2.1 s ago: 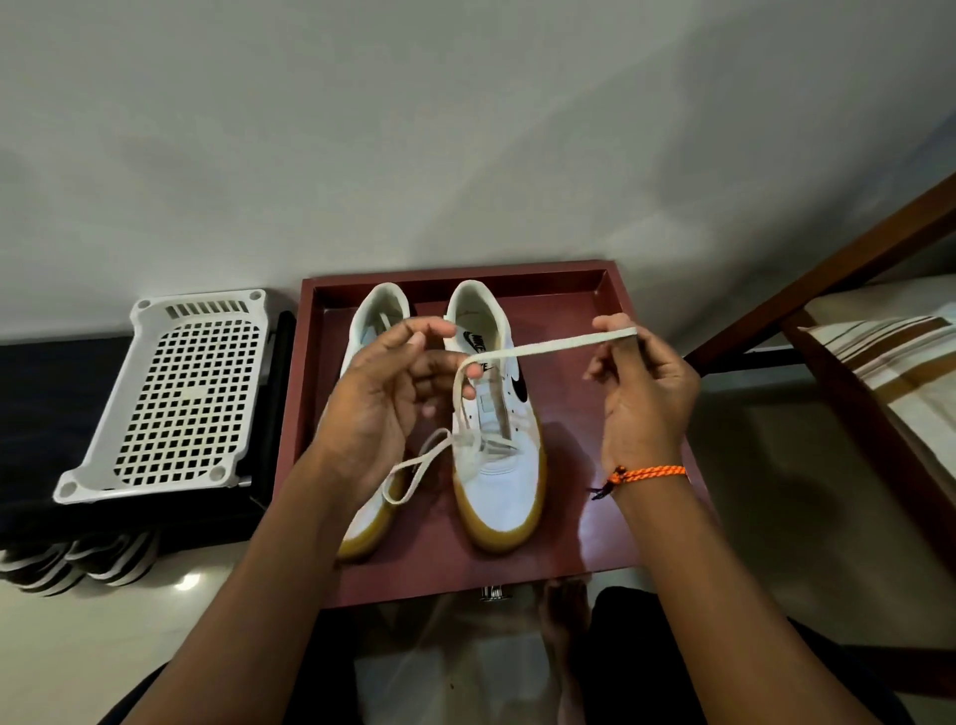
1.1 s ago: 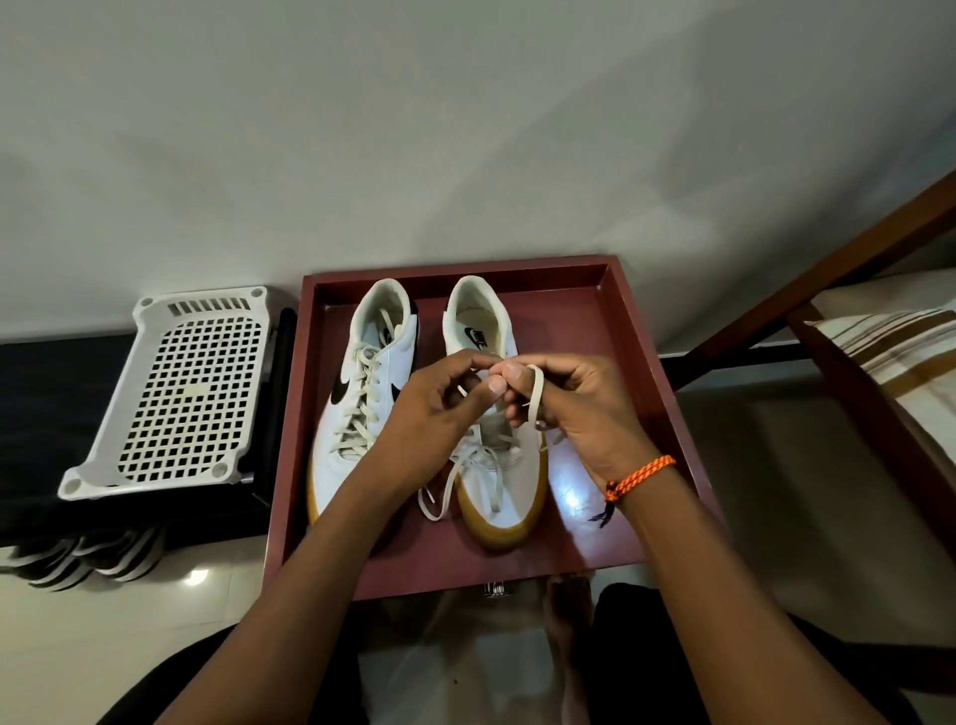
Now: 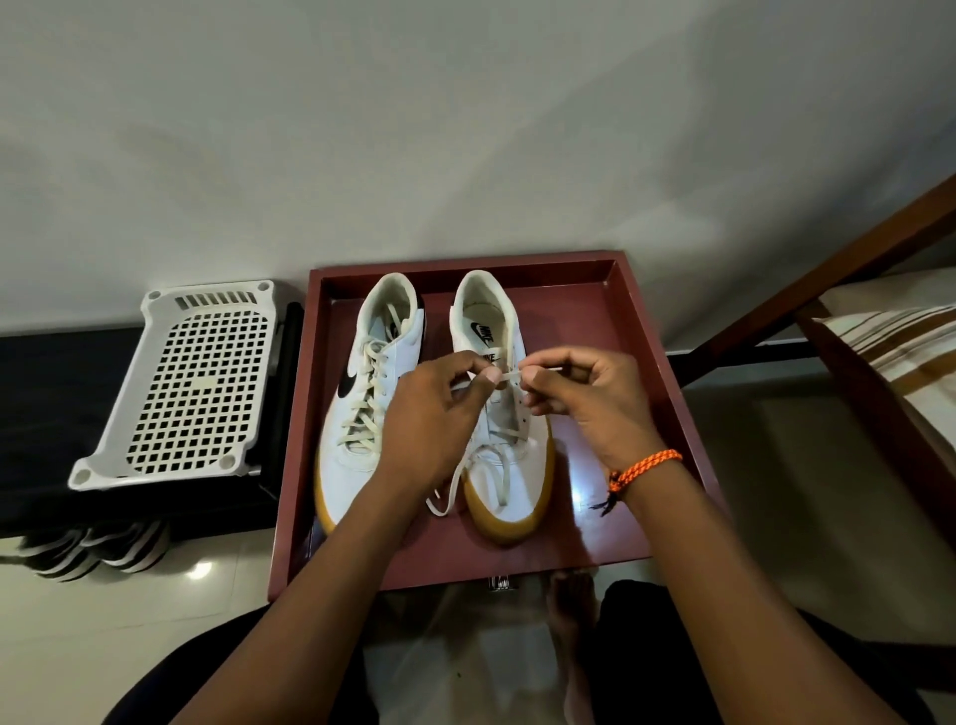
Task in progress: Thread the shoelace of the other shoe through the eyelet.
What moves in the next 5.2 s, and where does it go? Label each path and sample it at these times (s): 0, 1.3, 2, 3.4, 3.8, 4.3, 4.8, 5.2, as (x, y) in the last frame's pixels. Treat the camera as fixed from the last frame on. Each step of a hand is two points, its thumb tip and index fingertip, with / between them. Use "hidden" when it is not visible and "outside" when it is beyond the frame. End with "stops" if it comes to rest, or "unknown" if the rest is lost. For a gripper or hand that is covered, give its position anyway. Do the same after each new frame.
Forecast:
white flat shoelace: (500, 404) (504, 425) (509, 436) (516, 412) (509, 424) (521, 417) (507, 425) (528, 409)
left hand: (494, 367)/(501, 376) (494, 396)/(494, 400) (504, 419)/(512, 420) (534, 437)/(516, 419) (532, 438)/(514, 425) (528, 435)/(514, 414) stops
right hand: (529, 375)/(526, 368) (527, 394)/(518, 395) (520, 439)/(526, 397) (543, 381)/(530, 384) (526, 413)/(536, 435) (553, 348)/(551, 375) (528, 410)/(536, 421) (556, 346)/(554, 373)

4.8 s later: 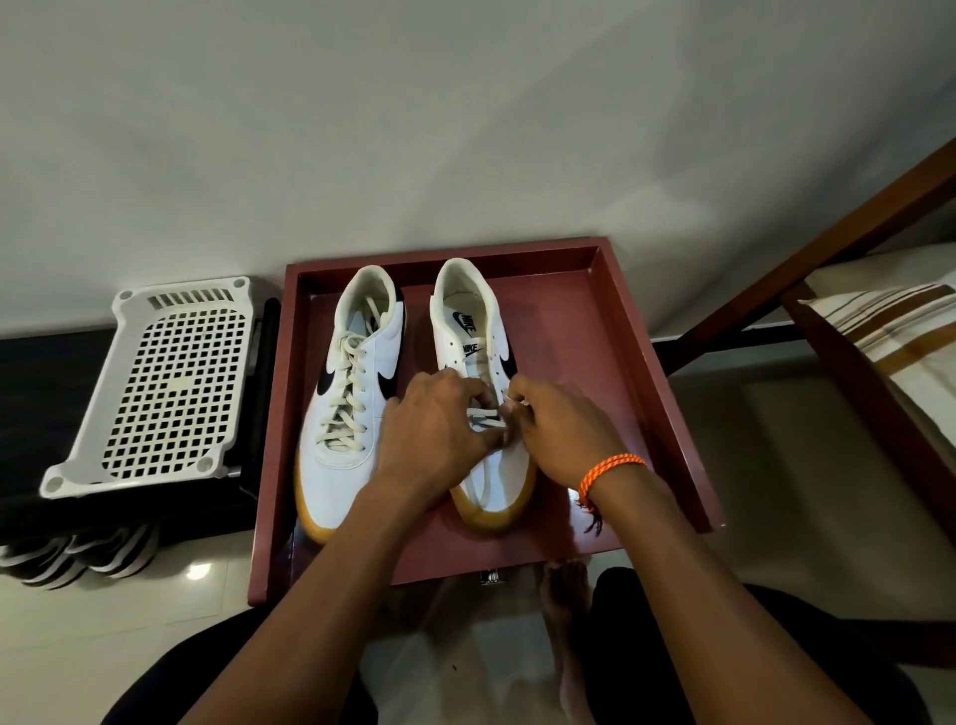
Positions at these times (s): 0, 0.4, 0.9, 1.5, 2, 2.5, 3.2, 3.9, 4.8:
white flat shoelace: (490, 417) (509, 401) (490, 418) (513, 397) (509, 406) (504, 411) (501, 417) (477, 341) (492, 364)
left hand: (515, 428)/(492, 408) (514, 430)/(492, 408) (511, 423)/(492, 409) (511, 431)/(492, 411) (511, 432)/(491, 413) (511, 436)/(495, 416) (461, 409)/(432, 439) (410, 310)/(443, 332) (468, 353)/(484, 315)
right hand: (511, 402)/(519, 413) (535, 336)/(533, 363) (504, 408)/(517, 415) (544, 335)/(549, 354) (522, 377)/(540, 390) (518, 400)/(543, 418) (544, 363)/(536, 352) (613, 290)/(603, 285) (511, 341)/(505, 345)

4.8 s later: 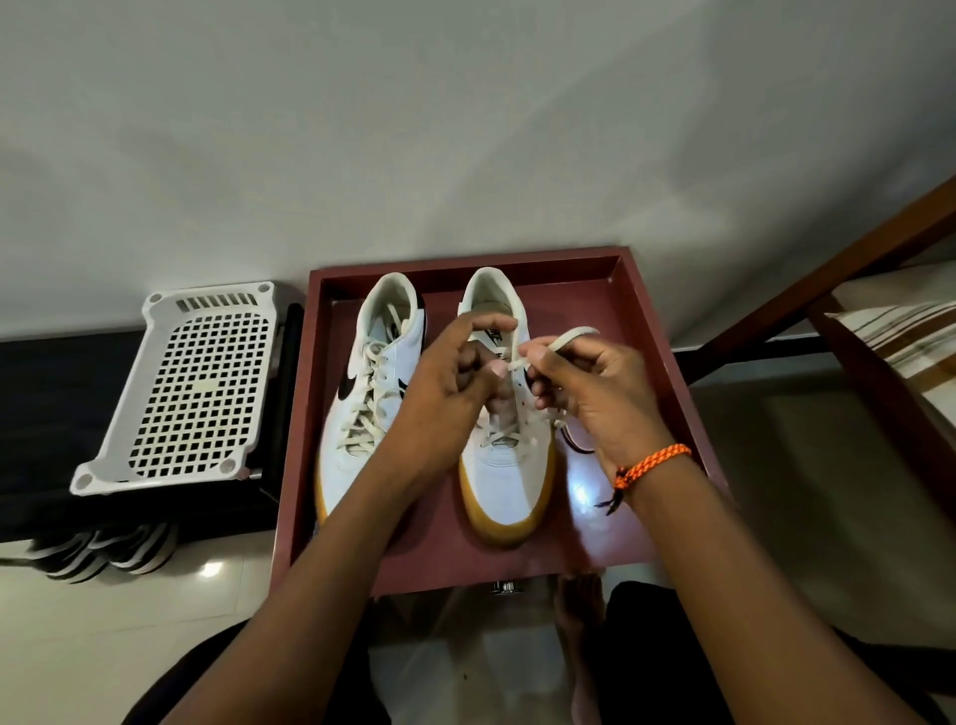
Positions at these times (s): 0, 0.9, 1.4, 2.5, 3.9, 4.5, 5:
white flat shoelace: (515, 374) (516, 401) (514, 419) (519, 420) (513, 414) (541, 410) (535, 416)
left hand: (492, 362)/(509, 325) (519, 367)/(523, 365) (494, 380)/(488, 381) (516, 402)/(518, 418) (526, 413)/(523, 405) stops
right hand: (535, 351)/(528, 354) (545, 361)/(534, 358) (547, 384)/(529, 376) (528, 406)/(527, 399) (529, 400)/(536, 413) (581, 351)/(582, 359) (536, 378)/(536, 396)

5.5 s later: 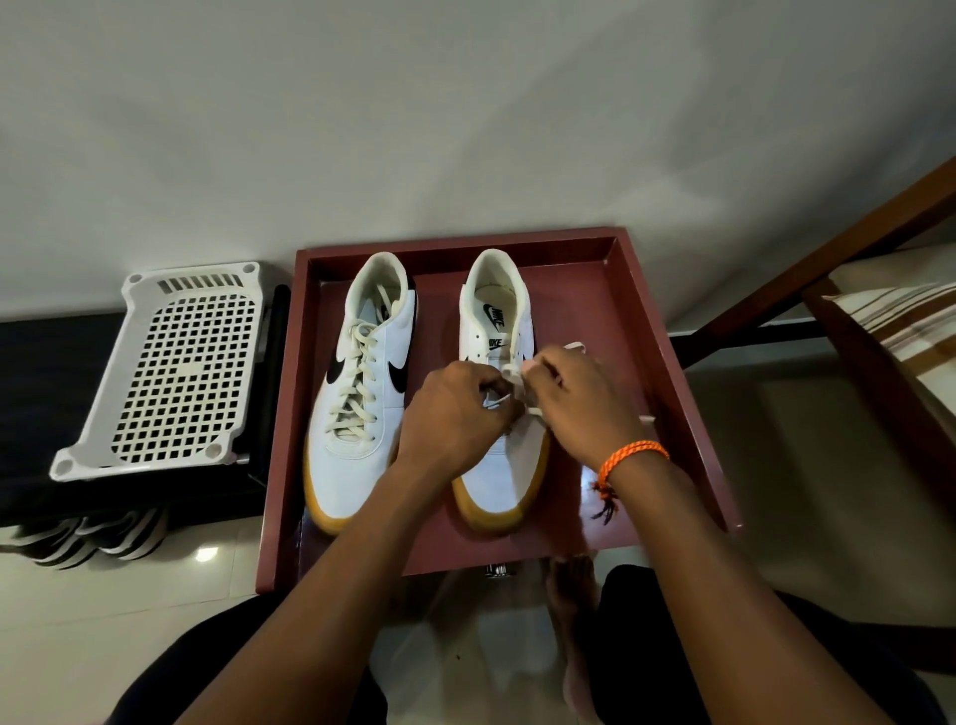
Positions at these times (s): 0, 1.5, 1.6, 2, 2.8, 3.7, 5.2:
white flat shoelace: (514, 395) (509, 400) (511, 398) (538, 394) (548, 393) (510, 397) (509, 420)
left hand: (515, 401)/(507, 405) (517, 403)/(513, 400) (519, 402)/(512, 401) (524, 398)/(512, 393) (528, 389)/(543, 384) (482, 350)/(495, 350) (476, 346)/(486, 364)
right hand: (530, 363)/(533, 386) (526, 377)/(530, 400) (530, 373)/(535, 398) (541, 323)/(548, 363) (568, 348)/(552, 350) (531, 357)/(518, 369) (480, 382)/(479, 406)

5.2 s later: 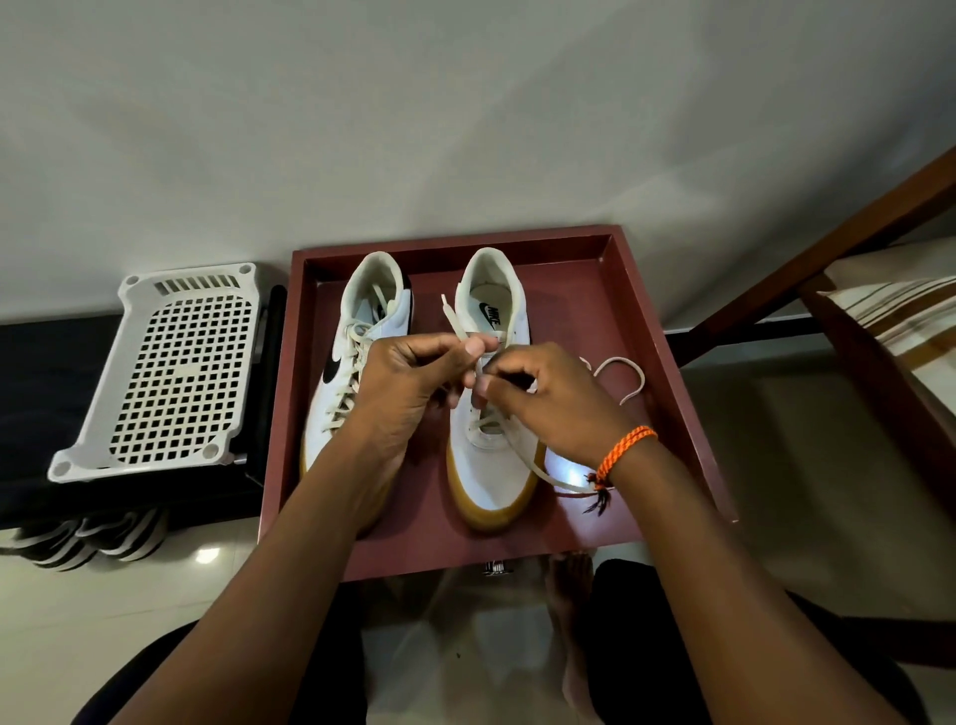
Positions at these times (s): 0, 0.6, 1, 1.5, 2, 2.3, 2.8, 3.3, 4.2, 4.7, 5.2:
white flat shoelace: (505, 419) (502, 412) (493, 395) (488, 400) (484, 403) (485, 404) (483, 402) (487, 394) stops
left hand: (472, 345)/(482, 364) (472, 349)/(483, 348) (467, 353)/(464, 367) (453, 381)/(458, 393) (457, 385)/(459, 400) (456, 388)/(462, 402) (471, 388)/(460, 394) (438, 357)/(445, 368) (450, 347)/(447, 368) (449, 341)/(445, 366) (493, 367)/(452, 405)
right hand: (476, 381)/(475, 405) (491, 358)/(476, 358) (493, 370)/(493, 376) (503, 369)/(495, 370) (510, 400)/(504, 391) (495, 400)/(485, 401) (494, 393)/(486, 386) (507, 402)/(499, 387) (499, 402)/(504, 394) stops

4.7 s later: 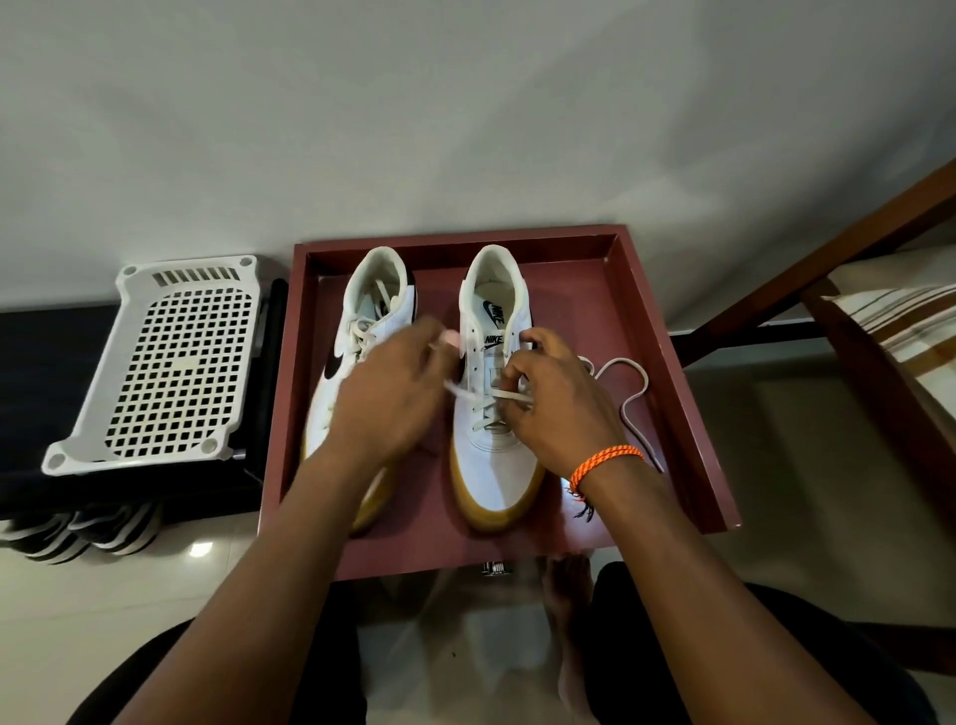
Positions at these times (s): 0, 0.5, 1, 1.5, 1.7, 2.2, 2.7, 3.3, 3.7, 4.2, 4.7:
white flat shoelace: (493, 395) (492, 392) (498, 395) (498, 396) (495, 394) (473, 393) (491, 395) (470, 386) (517, 370) (493, 346) (501, 367)
left hand: (454, 338)/(448, 363) (498, 365)/(455, 403) (453, 319)/(457, 353) (481, 383)/(465, 392) (471, 357)/(467, 379) (426, 308)/(431, 326) (472, 352)/(467, 388) (489, 348)/(495, 386) (466, 322)/(487, 345) (378, 331)/(397, 314) (468, 338)/(496, 333)
right hand: (504, 405)/(508, 397) (504, 404)/(510, 395) (504, 405)/(508, 396) (503, 404)/(509, 397) (504, 403)/(509, 396) (507, 401)/(508, 391) (505, 403)/(505, 391) (463, 385)/(479, 380) (569, 298)/(566, 295) (589, 305)/(586, 295) (528, 329)/(517, 325)

